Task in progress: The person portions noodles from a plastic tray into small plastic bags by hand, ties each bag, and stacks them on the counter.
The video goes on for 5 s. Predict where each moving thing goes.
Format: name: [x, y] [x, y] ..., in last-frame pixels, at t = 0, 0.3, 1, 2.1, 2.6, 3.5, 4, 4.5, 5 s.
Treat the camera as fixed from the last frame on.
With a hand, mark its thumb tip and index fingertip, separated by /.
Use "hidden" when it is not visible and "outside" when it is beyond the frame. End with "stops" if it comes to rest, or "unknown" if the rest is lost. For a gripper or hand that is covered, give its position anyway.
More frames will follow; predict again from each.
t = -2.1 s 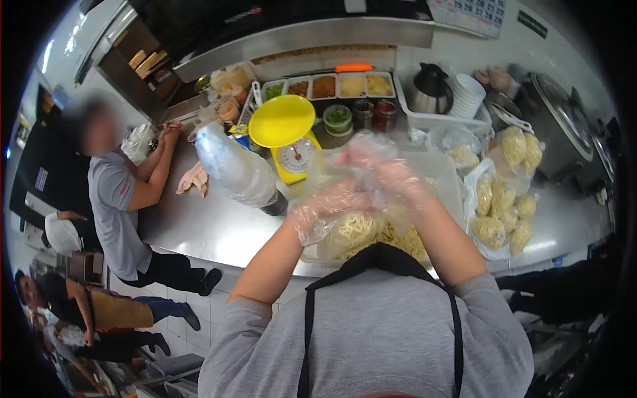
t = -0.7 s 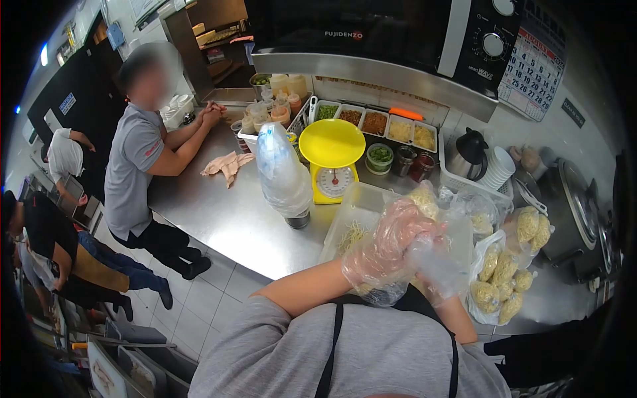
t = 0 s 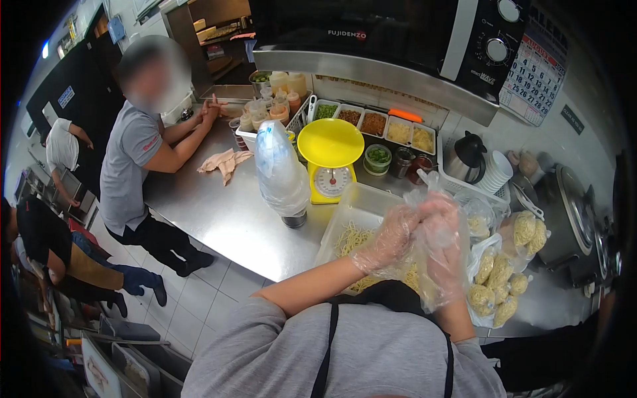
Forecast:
clear plastic bag of noodles: [430, 221] [425, 218] [432, 206] [427, 214] [420, 223] [415, 244] [420, 263] [417, 266] [414, 266]
left hand: [418, 231]/[432, 214] [414, 213]/[418, 197] [435, 207]/[440, 186] [423, 211]/[427, 207] [425, 211]/[429, 206] [421, 218]/[419, 221] [421, 246]/[422, 242] [417, 249]/[418, 246] [413, 246]/[419, 241]
right hand: [425, 229]/[429, 203] [449, 218]/[449, 196] [427, 217]/[441, 195] [459, 225]/[463, 222] [444, 231]/[447, 221] [429, 233]/[428, 223] [438, 235]/[432, 232] [428, 245]/[425, 240] [415, 249]/[420, 246]

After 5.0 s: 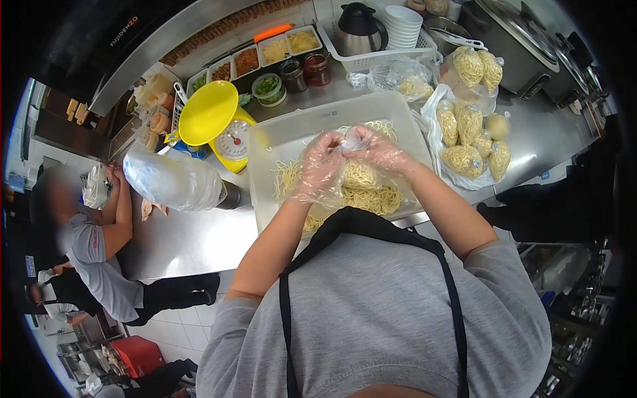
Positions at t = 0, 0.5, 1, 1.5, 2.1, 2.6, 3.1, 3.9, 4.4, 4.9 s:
clear plastic bag of noodles: [358, 172] [355, 173] [355, 174] [351, 167] [349, 179] [461, 84] [488, 117] stops
clear plastic bag of noodles: hidden hidden hidden hidden hidden hidden hidden hidden [143, 202] [212, 155]
left hand: [343, 152]/[345, 144] [337, 151]/[336, 146] [338, 151]/[336, 145] [333, 149]/[331, 144] [334, 179]/[339, 168] [271, 149]/[237, 122] [288, 161]/[258, 133] [188, 143]/[102, 168] [116, 189]/[106, 182] [117, 134]/[124, 129]
right hand: [345, 155]/[349, 148] [344, 153]/[348, 145] [346, 155]/[346, 144] [343, 171]/[345, 153] [346, 199]/[333, 161] [452, 107]/[476, 78] [509, 117]/[504, 114] [318, 190]/[316, 178] [347, 155]/[346, 147] [308, 183]/[315, 70]

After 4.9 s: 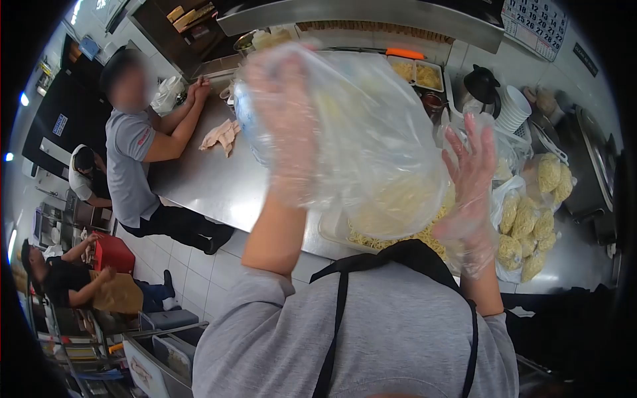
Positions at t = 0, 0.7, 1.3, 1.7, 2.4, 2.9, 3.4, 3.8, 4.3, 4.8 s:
clear plastic bag of noodles: [363, 139] [426, 164] [401, 165] [396, 162] [400, 199] [416, 180] [427, 173] [423, 191] [427, 190] [427, 172]
handful of yellow noodles: hidden hidden hidden [408, 206] [445, 178] [416, 187] [422, 176] [422, 191] [427, 192] [436, 170]
left hand: [283, 58]/[286, 59] [400, 166]/[411, 128] [376, 168]/[394, 148] [374, 165]/[388, 144] [398, 188]/[402, 168] [396, 199]/[430, 185] [407, 191]/[411, 185] [414, 200]/[418, 198] [420, 187]/[435, 151] [405, 163]/[400, 114]
right hand: [427, 209]/[473, 127] [464, 173]/[457, 149] [406, 234]/[392, 202] [396, 212]/[400, 178] [453, 196]/[458, 154] [412, 184]/[407, 179] [432, 158]/[420, 154] [408, 190]/[412, 189] [416, 207]/[442, 164] [449, 178]/[456, 144]

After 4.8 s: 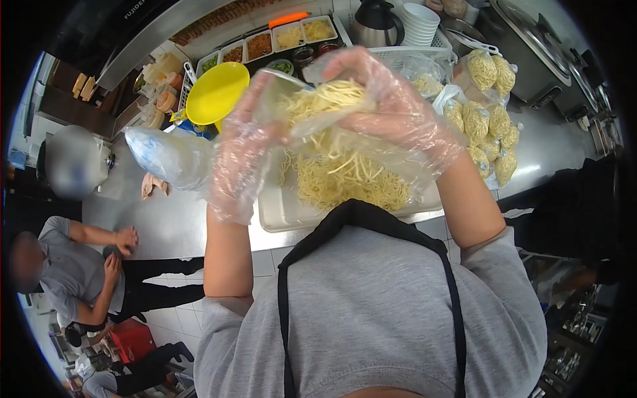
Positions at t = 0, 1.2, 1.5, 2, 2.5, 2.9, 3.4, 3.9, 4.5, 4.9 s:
clear plastic bag of noodles: [314, 124] [301, 121] [262, 95] [328, 146] [324, 140] [306, 137] [323, 153] [329, 136] [320, 137] [281, 120]
handful of yellow noodles: [323, 117] [306, 114] [267, 80] [331, 139] [321, 135] [308, 137] [325, 153] [330, 136] [322, 139] [285, 125]
left hand: [284, 127]/[265, 81] [275, 99]/[281, 69] [237, 60]/[245, 30] [318, 142]/[319, 124] [312, 159]/[305, 119] [305, 153]/[292, 118] [320, 159]/[324, 144] [296, 137]/[309, 103] [297, 134]/[297, 96] [249, 87]/[250, 61]
right hand: [339, 118]/[330, 79] [351, 160]/[347, 146] [385, 164]/[379, 139] [358, 140]/[352, 131] [328, 110]/[325, 100] [324, 139]/[313, 102] [387, 80]/[377, 82] [334, 99]/[336, 82] [356, 157]/[354, 146] [360, 164]/[354, 148]

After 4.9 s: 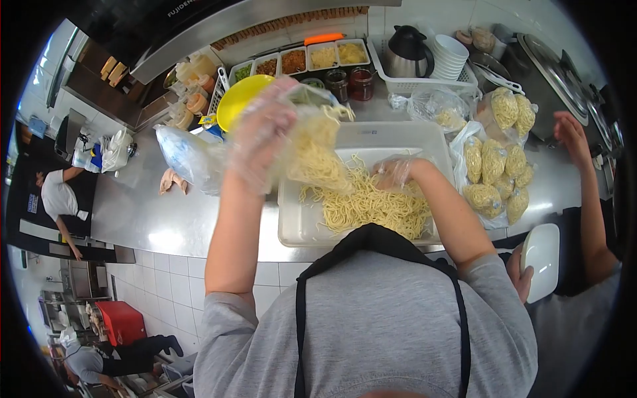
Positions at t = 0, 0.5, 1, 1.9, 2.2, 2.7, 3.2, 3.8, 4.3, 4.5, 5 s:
clear plastic bag of noodles: [314, 144] [251, 93] [252, 93] [383, 156] [396, 176] [380, 184] [365, 189] [341, 184] [366, 153] [368, 154] [362, 148]
handful of yellow noodles: [317, 149] [254, 95] [255, 93] [385, 157] [380, 166] [371, 182] [362, 197] [364, 176] [366, 158] [368, 157] [362, 151]
left hand: [287, 109]/[290, 82] [229, 80]/[220, 59] [233, 96]/[229, 81] [364, 165]/[360, 125] [388, 192]/[390, 150] [368, 185]/[374, 152] [336, 175]/[327, 166] [340, 183]/[338, 173] [308, 137]/[321, 130] [320, 140]/[330, 134] [348, 133]/[349, 125]
right hand: [379, 192]/[375, 176] [380, 187]/[376, 175] [379, 190]/[375, 174] [386, 176]/[392, 135] [413, 178]/[410, 162] [387, 190]/[387, 163] [426, 184]/[426, 172] [369, 196]/[353, 166] [412, 137]/[409, 125] [408, 147]/[407, 131] [380, 141]/[379, 127]

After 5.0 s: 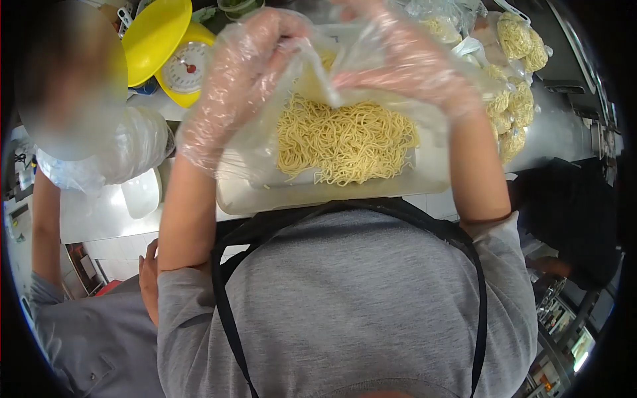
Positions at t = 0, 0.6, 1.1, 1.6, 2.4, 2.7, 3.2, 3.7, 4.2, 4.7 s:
clear plastic bag of noodles: [320, 70] [308, 148] [334, 117] [303, 98] [294, 90] [304, 67] [322, 112] [352, 152] [347, 134] [323, 97]
handful of yellow noodles: [320, 75] [317, 168] [336, 134] [307, 113] [296, 99] [303, 81] [327, 125] [351, 166] [345, 154] [323, 107]
left hand: [293, 49]/[294, 36] [295, 92]/[278, 39] [322, 81]/[316, 63] [257, 74]/[242, 74] [260, 50]/[258, 54] [317, 79]/[252, 26] [317, 77]/[333, 74] [379, 118]/[369, 88] [349, 101]/[345, 69] [314, 78]/[315, 47]
right hand: [350, 57]/[348, 35] [300, 85]/[305, 64] [339, 61]/[347, 49] [380, 32]/[374, 18] [317, 72]/[321, 52] [273, 30]/[300, 14] outside [394, 8]/[368, 44] [533, 99]/[460, 69] [418, 75]/[389, 35]

